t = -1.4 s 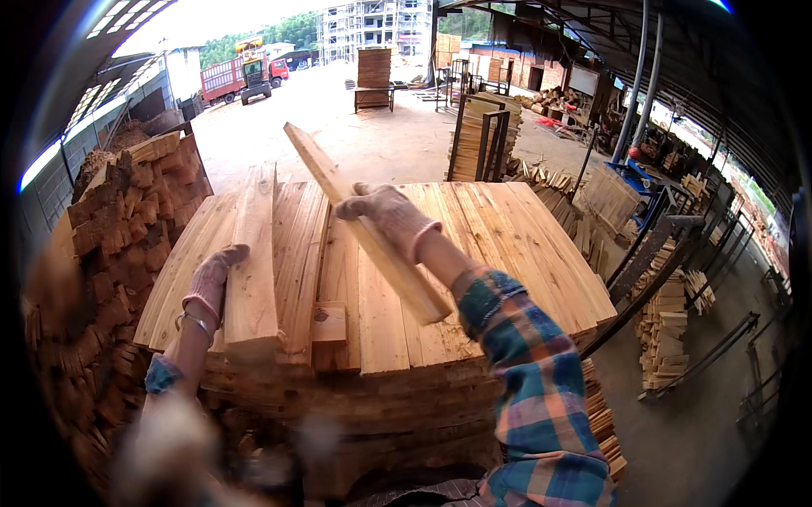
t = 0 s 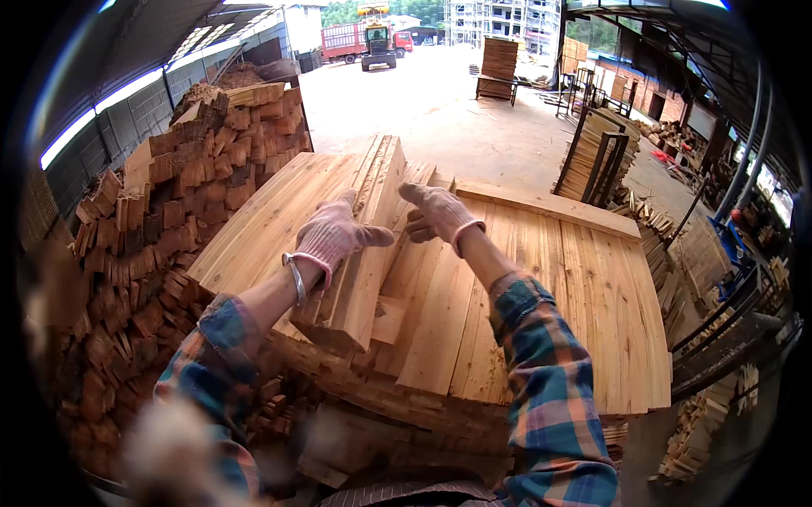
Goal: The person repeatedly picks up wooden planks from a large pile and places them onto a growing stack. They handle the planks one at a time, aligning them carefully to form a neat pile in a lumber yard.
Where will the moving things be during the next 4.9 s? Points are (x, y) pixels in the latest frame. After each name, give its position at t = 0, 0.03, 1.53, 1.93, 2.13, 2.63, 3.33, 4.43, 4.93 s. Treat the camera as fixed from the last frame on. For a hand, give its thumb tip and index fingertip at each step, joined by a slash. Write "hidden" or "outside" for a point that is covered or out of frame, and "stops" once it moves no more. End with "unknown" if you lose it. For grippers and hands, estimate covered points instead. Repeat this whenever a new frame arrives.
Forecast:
bundle of pale wide planks: (362, 241) (363, 241) (364, 252) (364, 252) (364, 252) (364, 252) (364, 252) (368, 253) (376, 251)
flat golden wooden plank: hidden hidden (492, 228) (562, 317) (556, 311) (537, 337) (551, 326) (591, 342) (591, 342)
left hand: (389, 242)/(346, 194) (391, 242)/(350, 194) (503, 282)/(465, 204) (559, 357)/(552, 313) (420, 362)/(408, 314) (375, 414)/(368, 370) (347, 424)/(333, 384) (360, 241)/(357, 221) (364, 204)/(359, 189)
right hand: (407, 179)/(409, 200) (396, 183)/(407, 200) (420, 214)/(472, 168) (558, 347)/(565, 282) (583, 374)/(581, 302) (539, 382)/(556, 308) (602, 374)/(585, 306) (451, 236)/(460, 230) (400, 217)/(404, 222)

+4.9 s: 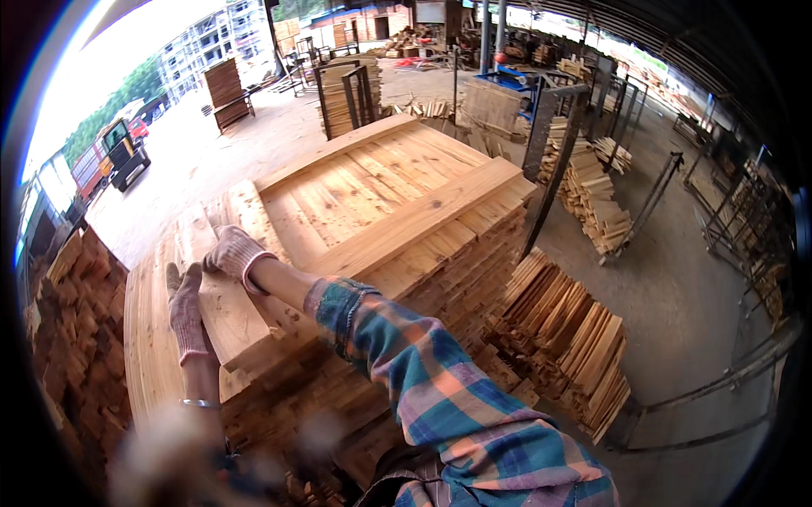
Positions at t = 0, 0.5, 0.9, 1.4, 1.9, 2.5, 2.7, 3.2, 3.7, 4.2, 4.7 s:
bundle of pale wide planks: (226, 292) (308, 240) (300, 245) stops
pale wooden plank: hidden hidden (353, 212) (335, 224) hidden hidden hidden hidden hidden hidden hidden
bundle of rough-edged planks: hidden hidden hidden hidden (560, 313) (560, 313) (560, 313) (560, 313) (556, 316) (548, 329) (557, 338)
left hand: (190, 266)/(179, 265) (286, 246)/(261, 234) (265, 303)/(240, 278) (257, 296)/(240, 273) (448, 379)/(448, 363) (537, 331)/(526, 325) (540, 332)/(528, 324) (530, 336)/(520, 329) (536, 337)/(529, 325) (519, 345)/(514, 344) (520, 356)/(514, 359)
right hand: (220, 261)/(227, 262) (310, 205)/(314, 200) (354, 196)/(348, 193) (333, 205)/(333, 197) (486, 391)/(487, 381) (540, 381)/(540, 381) (545, 376)/(542, 380) (549, 392)/(545, 395) (532, 352)/(530, 358) (531, 355)/(530, 357) (532, 365)/(532, 361)

